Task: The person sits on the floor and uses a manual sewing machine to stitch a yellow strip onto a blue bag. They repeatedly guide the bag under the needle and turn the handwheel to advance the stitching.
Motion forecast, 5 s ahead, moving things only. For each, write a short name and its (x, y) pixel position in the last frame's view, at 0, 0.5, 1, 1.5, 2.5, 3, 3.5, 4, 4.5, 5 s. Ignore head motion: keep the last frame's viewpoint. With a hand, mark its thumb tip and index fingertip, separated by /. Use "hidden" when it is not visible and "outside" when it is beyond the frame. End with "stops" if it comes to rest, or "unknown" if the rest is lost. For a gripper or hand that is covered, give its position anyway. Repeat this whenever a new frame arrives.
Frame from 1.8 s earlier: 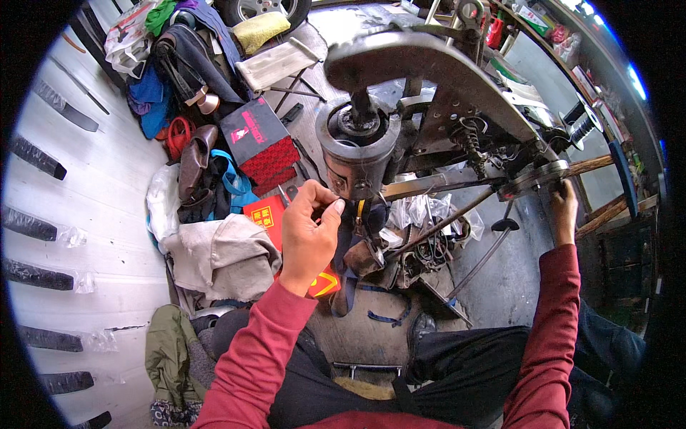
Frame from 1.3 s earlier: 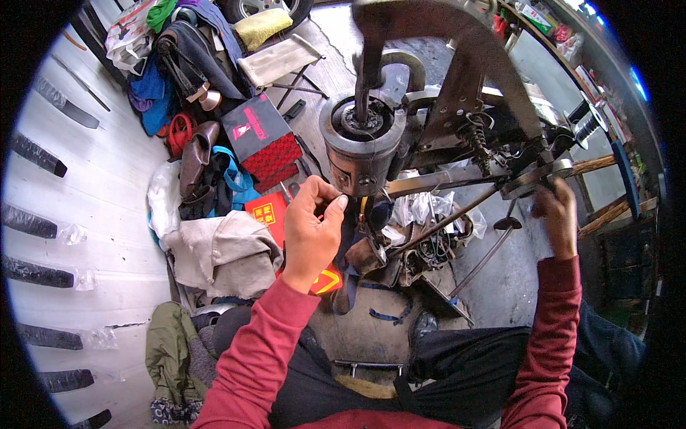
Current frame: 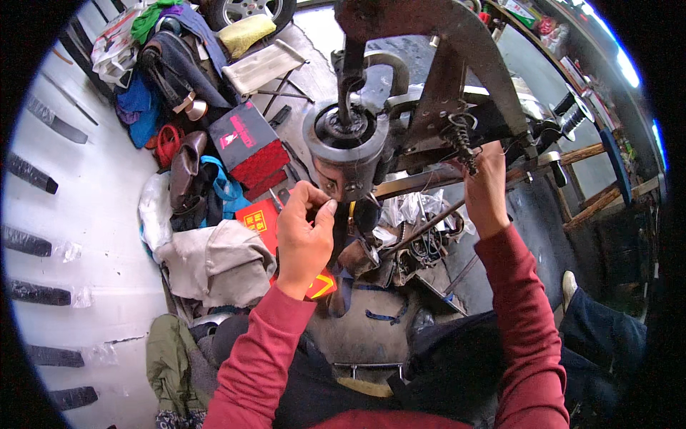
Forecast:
blue bag with yellow strip: (348, 227) (348, 228) (346, 216) (343, 214) (337, 237) (332, 255) (331, 261) (348, 233) (341, 233) (343, 229)
left hand: (331, 201)/(325, 206) (327, 203)/(320, 207) (317, 205)/(309, 210) (309, 211)/(302, 214) (300, 250)/(294, 251) (306, 278)/(303, 276) (307, 293)/(304, 288) (334, 272)/(316, 235) (310, 239)/(308, 218) (314, 242)/(311, 218)
right hand: (447, 157)/(456, 142) (410, 171)/(417, 162) (473, 222)/(464, 197) (430, 259)/(425, 248) (380, 251)/(365, 250) (368, 232)/(356, 244) (354, 232)/(349, 235) (337, 237)/(334, 241) (356, 253)/(347, 249) (440, 216)/(429, 201)

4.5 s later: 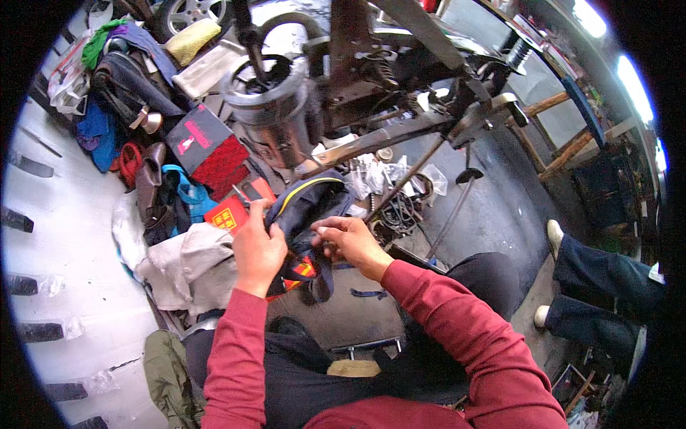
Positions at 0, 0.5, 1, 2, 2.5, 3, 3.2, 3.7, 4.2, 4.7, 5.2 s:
blue bag with yellow strip: (308, 214) (309, 210) (312, 209) (315, 210) (316, 218) (316, 216) (316, 216) (316, 216) (316, 216) (316, 216) (323, 210)
small metal scissors: hidden hidden hidden hidden hidden hidden hidden hidden hidden (493, 189) (425, 201)
left hand: (275, 224)/(269, 203) (280, 226)/(272, 203) (291, 230)/(277, 205) (304, 231)/(283, 198) (298, 228)/(276, 195) (374, 287)/(375, 280) (379, 266)/(380, 260) (379, 281)/(380, 277) (398, 293)/(401, 285) (300, 218)/(281, 203) (349, 187)/(289, 155)
right hand: (325, 230)/(316, 228) (399, 175)/(386, 163) (395, 161)/(380, 146) (337, 158)/(349, 133) (467, 255)/(471, 246) (418, 291)/(417, 291) (414, 272)/(414, 273) (429, 256)/(428, 260) (403, 239)/(405, 237) (487, 202)/(491, 186) (407, 197)/(392, 224)

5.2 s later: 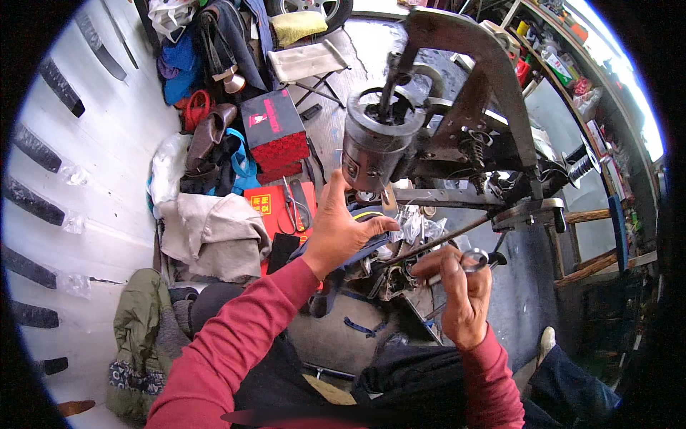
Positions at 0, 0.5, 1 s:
small metal scissors: (459, 266) (439, 223) (416, 206)
left hand: (395, 227)/(355, 175) (379, 212)/(344, 161) (355, 219)/(337, 188)
right hand: (446, 257)/(423, 274) (418, 224)/(416, 209) (391, 207)/(396, 194)

